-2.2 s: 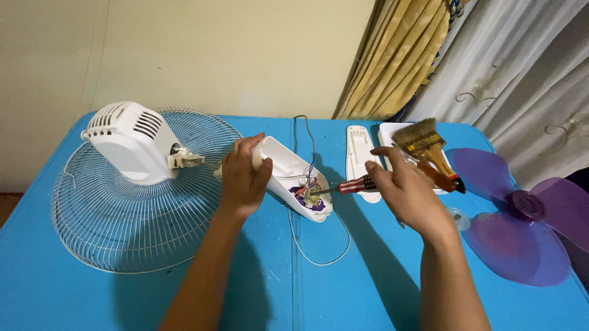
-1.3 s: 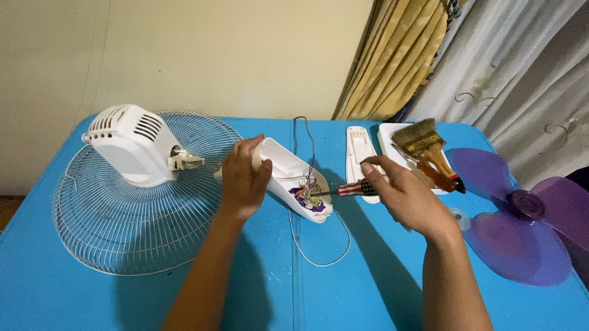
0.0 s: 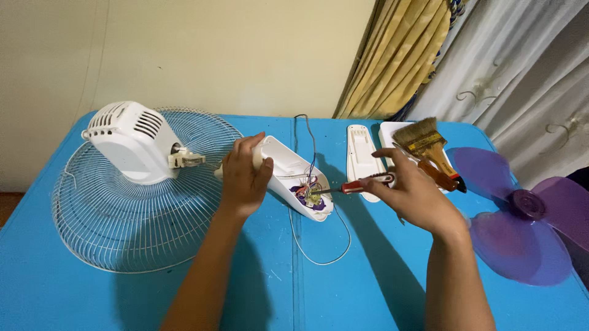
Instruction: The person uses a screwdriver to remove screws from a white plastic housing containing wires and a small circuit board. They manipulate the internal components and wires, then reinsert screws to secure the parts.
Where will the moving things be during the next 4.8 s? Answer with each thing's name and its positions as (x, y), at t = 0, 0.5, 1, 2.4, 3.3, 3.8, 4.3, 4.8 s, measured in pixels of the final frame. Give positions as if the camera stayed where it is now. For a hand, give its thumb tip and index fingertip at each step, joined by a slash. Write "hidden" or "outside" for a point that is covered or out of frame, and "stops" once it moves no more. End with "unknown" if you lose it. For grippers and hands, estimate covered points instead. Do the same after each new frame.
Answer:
right hand: (363, 182)/(378, 160) (359, 191)/(370, 153) (363, 184)/(374, 149) (366, 173)/(373, 150) (358, 181)/(379, 145) (365, 172)/(377, 141) (371, 187)/(367, 165) (363, 178)/(367, 150)

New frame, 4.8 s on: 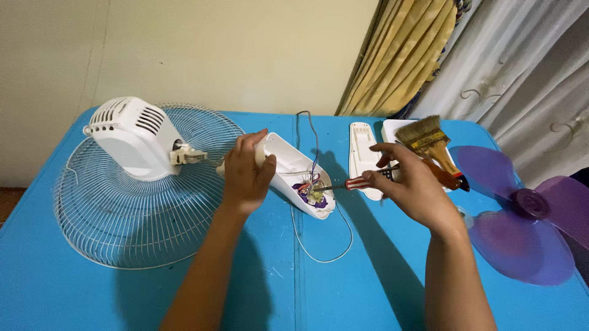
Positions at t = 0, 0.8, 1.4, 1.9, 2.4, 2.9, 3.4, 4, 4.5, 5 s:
screwdriver with stars-and-stripes handle: (356, 183) (365, 181) (363, 204) (345, 221) stops
left hand: (273, 155)/(264, 133) (273, 156)/(264, 132) (273, 164)/(257, 139) (278, 171)/(256, 142) stops
right hand: (366, 176)/(371, 148) (381, 166)/(381, 145) (374, 168)/(371, 174) (351, 183)/(357, 187) (315, 191)/(316, 187) (313, 195)/(319, 190) (320, 193)/(320, 188) (313, 194)/(316, 192) stops

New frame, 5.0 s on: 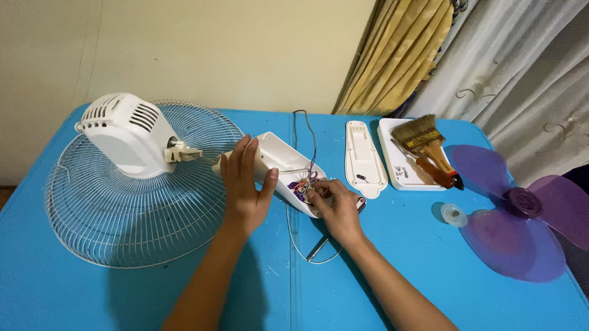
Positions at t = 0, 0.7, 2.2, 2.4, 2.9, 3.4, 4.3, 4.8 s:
right hand: (310, 193)/(315, 188) (311, 192)/(313, 189) (310, 193)/(313, 188) (310, 193)/(311, 187) (312, 195)/(312, 192) (311, 194)/(312, 186) (349, 175)/(350, 171) (367, 170)/(368, 168)

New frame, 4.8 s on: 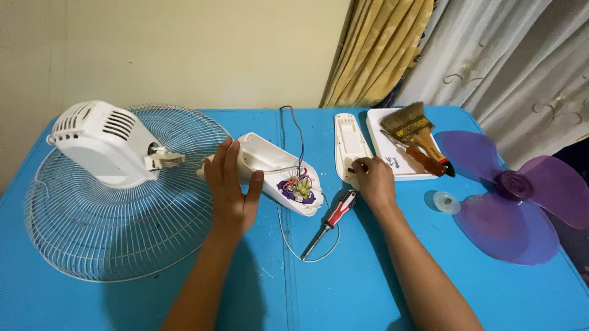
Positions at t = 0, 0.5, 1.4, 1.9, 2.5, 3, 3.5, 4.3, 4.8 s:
screwdriver with stars-and-stripes handle: (336, 215) (336, 215) (336, 216) (356, 203) (355, 181) (355, 182) (352, 189) (350, 190) (344, 183)
right hand: (355, 165)/(356, 163) (344, 164)/(344, 162) (340, 187)/(357, 188) (373, 178)/(369, 184) (385, 166)/(384, 167) (385, 169)/(388, 166) (381, 174)/(381, 177) (380, 176)/(381, 179) (367, 185)/(366, 179)

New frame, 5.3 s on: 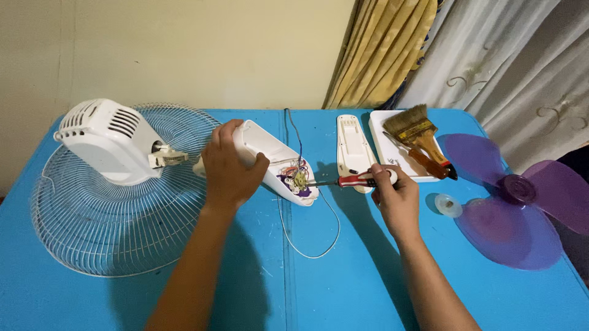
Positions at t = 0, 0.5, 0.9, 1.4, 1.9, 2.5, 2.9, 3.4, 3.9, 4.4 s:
screwdriver with stars-and-stripes handle: (351, 180) (347, 187) (348, 190) (346, 191) (350, 192) (348, 193) (349, 188) (347, 192) (346, 186) (346, 192)
right hand: (377, 167)/(369, 175) (371, 175)/(367, 182) (376, 174)/(372, 176) (364, 180)/(366, 191) (374, 197)/(365, 175) (367, 194)/(372, 171) (367, 166)/(371, 188) (369, 198)/(363, 188) (367, 171)/(368, 180) (365, 193)/(367, 183)

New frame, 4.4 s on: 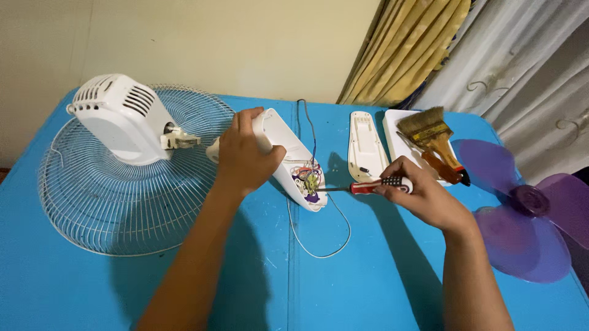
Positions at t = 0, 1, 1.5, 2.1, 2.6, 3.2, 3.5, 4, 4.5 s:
left hand: (277, 147)/(259, 110) (277, 145)/(260, 110) (279, 146)/(260, 110) (279, 144)/(259, 109) (279, 144)/(259, 109) (278, 147)/(258, 106) (292, 152)/(281, 116) (288, 152)/(285, 122) (286, 151)/(285, 123)
right hand: (381, 190)/(384, 181) (398, 165)/(390, 164) (397, 163)/(399, 168) (398, 165)/(392, 164) (395, 172)/(402, 166) (391, 168)/(399, 170) (393, 165)/(395, 169) (394, 168)/(393, 171) (394, 161)/(390, 173)

